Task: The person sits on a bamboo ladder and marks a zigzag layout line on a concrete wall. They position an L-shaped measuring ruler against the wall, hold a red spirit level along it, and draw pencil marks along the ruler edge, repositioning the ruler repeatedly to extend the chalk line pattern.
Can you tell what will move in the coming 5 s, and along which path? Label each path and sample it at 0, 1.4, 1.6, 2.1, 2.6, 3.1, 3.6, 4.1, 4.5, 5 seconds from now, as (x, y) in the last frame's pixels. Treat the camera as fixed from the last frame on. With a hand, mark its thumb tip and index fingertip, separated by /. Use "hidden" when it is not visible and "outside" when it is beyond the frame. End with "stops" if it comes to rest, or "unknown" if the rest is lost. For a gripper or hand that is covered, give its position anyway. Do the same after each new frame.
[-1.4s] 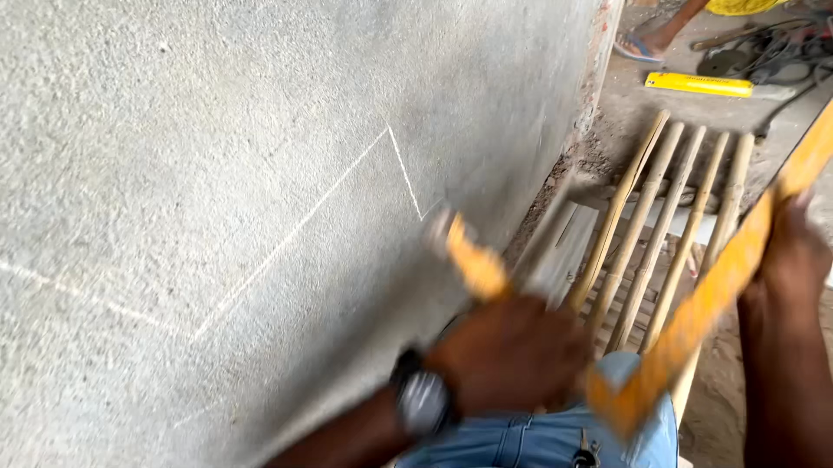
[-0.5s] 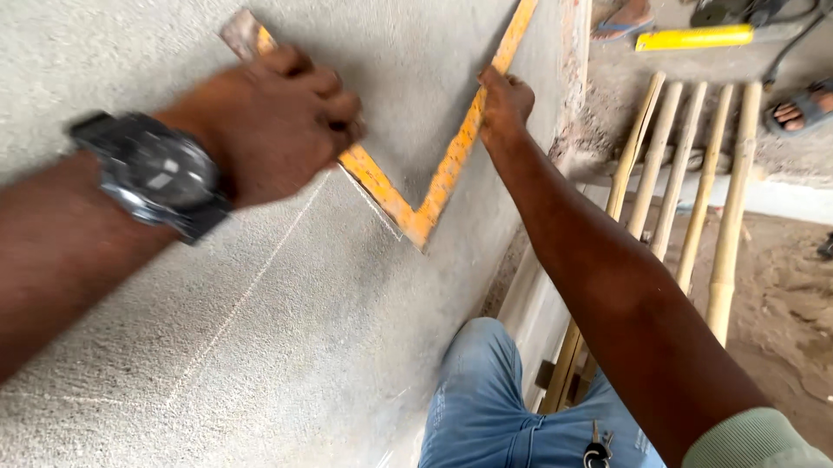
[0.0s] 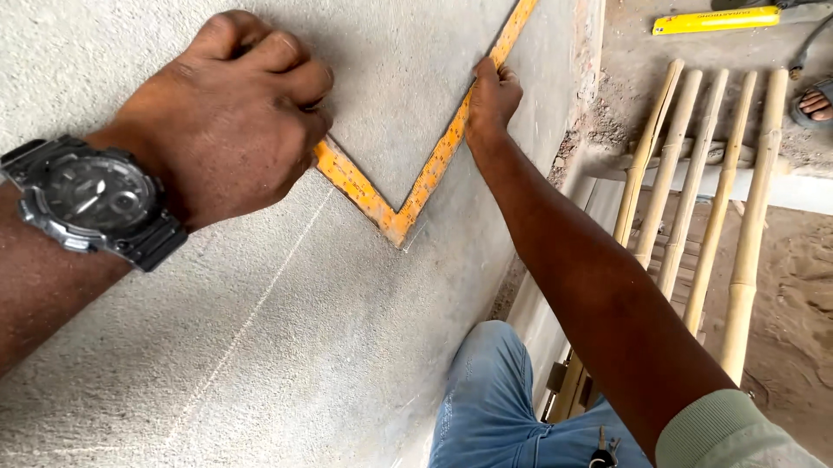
yellow L-shaped ruler: (423, 189) (427, 201) (428, 202) (427, 202) (425, 203) (429, 210) (411, 203) (399, 211) (399, 216) (405, 210)
small white chalk piece: hidden (500, 110) (501, 112) (502, 112) (500, 113) (502, 125) hidden hidden hidden (448, 198)
left hand: (286, 154)/(299, 121) (303, 144)/(301, 113) (299, 143)/(299, 113) (301, 143)/(307, 104) (306, 139)/(304, 103) (306, 146)/(311, 114) (289, 147)/(277, 108) (280, 159)/(269, 116) (281, 156)/(270, 104) (276, 154)/(260, 117)
right hand: (481, 64)/(480, 72) (471, 116)/(491, 101) (473, 120)/(507, 99) (474, 117)/(497, 97) (471, 122)/(502, 96) (474, 135)/(499, 103) (501, 308)/(500, 323) (518, 341)/(523, 329) (516, 327)/(512, 321) (432, 197)/(444, 178)

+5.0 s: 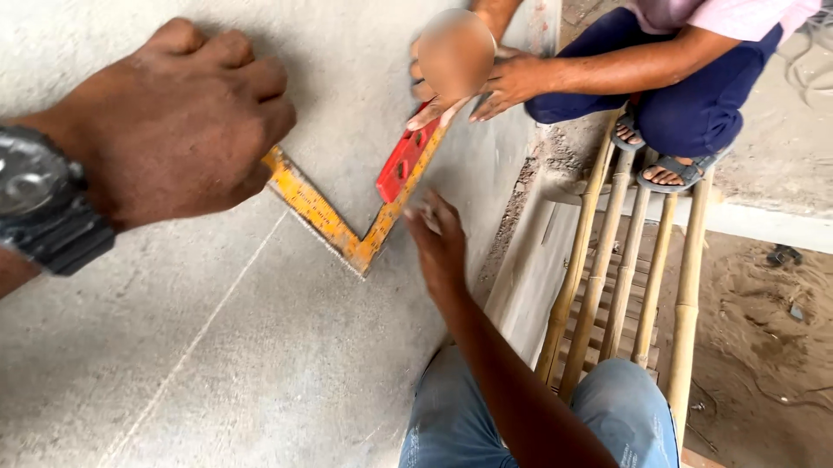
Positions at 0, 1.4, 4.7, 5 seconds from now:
yellow L-shaped ruler: (383, 225) (387, 230) (361, 237) (363, 236)
small white chalk piece: (427, 212) (438, 212) (416, 159) (416, 179)
left hand: (254, 169)/(238, 132) (245, 177)/(219, 136) (177, 236)/(178, 184) (201, 225)/(199, 181)
right hand: (411, 211)/(423, 192) (437, 205)/(438, 194) (422, 168)/(420, 161) (422, 188)/(419, 179)

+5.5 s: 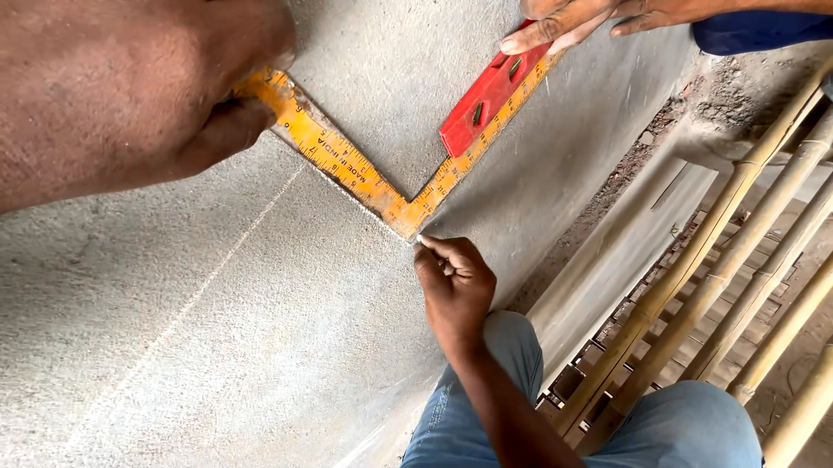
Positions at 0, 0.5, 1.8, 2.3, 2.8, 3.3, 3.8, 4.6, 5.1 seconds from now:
yellow L-shaped ruler: (439, 186) (441, 191) hidden hidden (415, 216) (401, 196) (405, 185) (406, 273) (401, 315)
small white chalk piece: (419, 239) (472, 208) (444, 196) (395, 242) (483, 262) hidden hidden hidden hidden
right hand: (419, 252)/(421, 240) (475, 220)/(477, 214) (450, 201)/(451, 190) (399, 250)/(400, 241) (479, 272)/(481, 263) (453, 116)/(468, 102) (489, 96)/(488, 99) (450, 205)/(460, 214) (480, 266)/(471, 268)

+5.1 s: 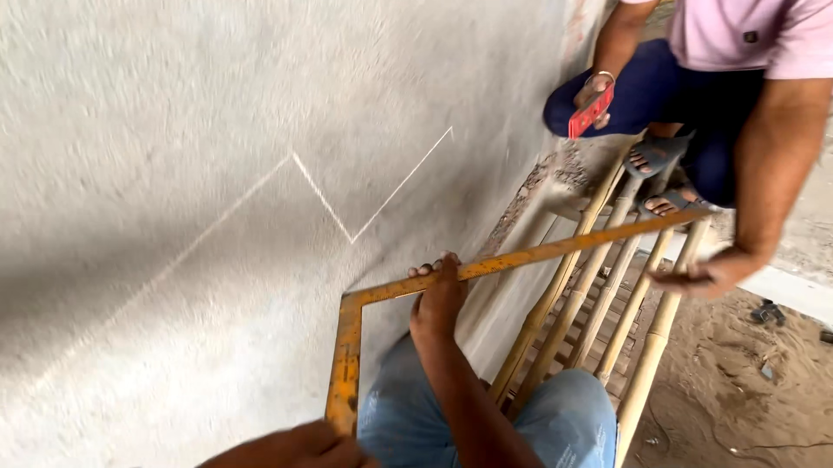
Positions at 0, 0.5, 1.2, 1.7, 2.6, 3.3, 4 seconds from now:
yellow L-shaped ruler: (404, 287) (464, 319) (430, 280) (373, 256) (376, 299) (367, 287) (369, 286)
right hand: (451, 255)/(444, 260) (489, 306)/(485, 299) (552, 276)/(519, 276) (460, 263)/(412, 276) (480, 366)/(485, 383) (517, 370)/(518, 388) (545, 376)/(541, 381)

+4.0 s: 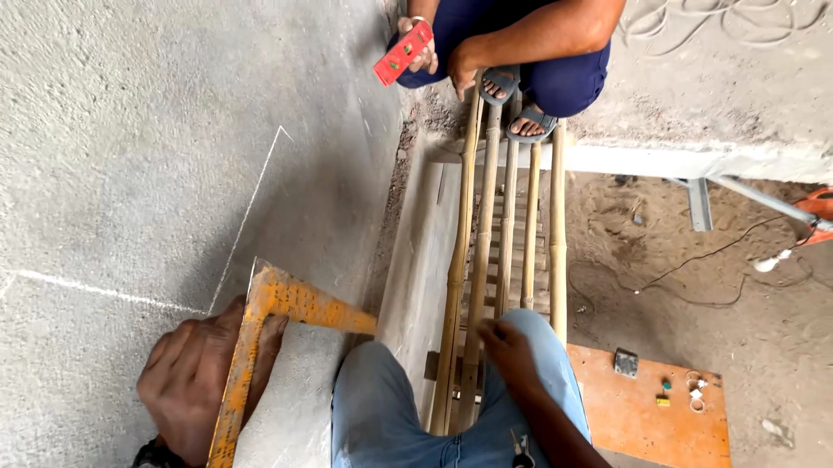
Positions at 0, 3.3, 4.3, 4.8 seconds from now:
yellow L-shaped ruler: (251, 325) (153, 364) (252, 217) (252, 212)
left hand: (275, 323)/(240, 302) (180, 351)/(162, 324) (200, 239)/(241, 190) (195, 241)/(270, 209)

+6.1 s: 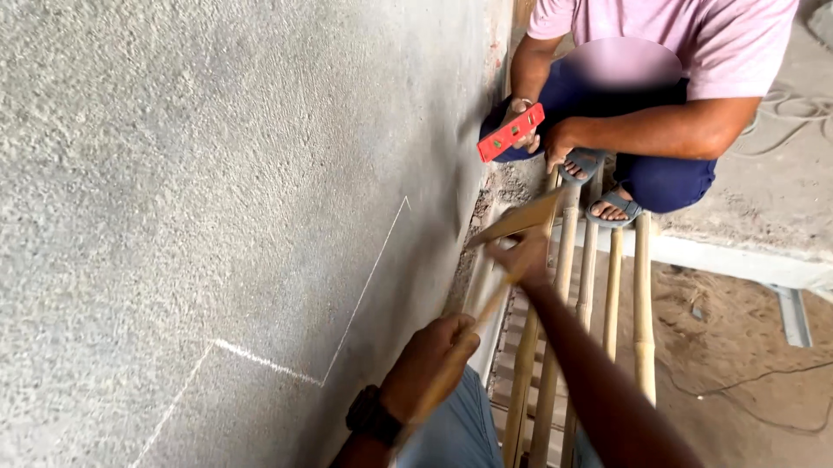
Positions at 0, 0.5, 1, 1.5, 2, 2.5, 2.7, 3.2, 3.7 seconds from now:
yellow L-shaped ruler: (514, 266) (604, 294) (523, 320) (521, 308) (516, 302) (520, 308) (529, 307) (526, 288) (530, 263)
left hand: (473, 328)/(473, 323) (485, 313)/(503, 317) (525, 350)/(524, 369) (495, 301)/(519, 348) (495, 299)/(519, 346) (511, 322)/(523, 363) (520, 320)/(521, 366) (486, 316)/(511, 339) (445, 319)/(438, 301)
right hand: (485, 240)/(500, 220) (543, 280)/(554, 256) (526, 328)/(535, 303) (558, 334)/(564, 326) (630, 236)/(609, 219) (525, 330)/(524, 288) (530, 324)/(530, 289) (625, 298)/(598, 294) (642, 226)/(627, 221)

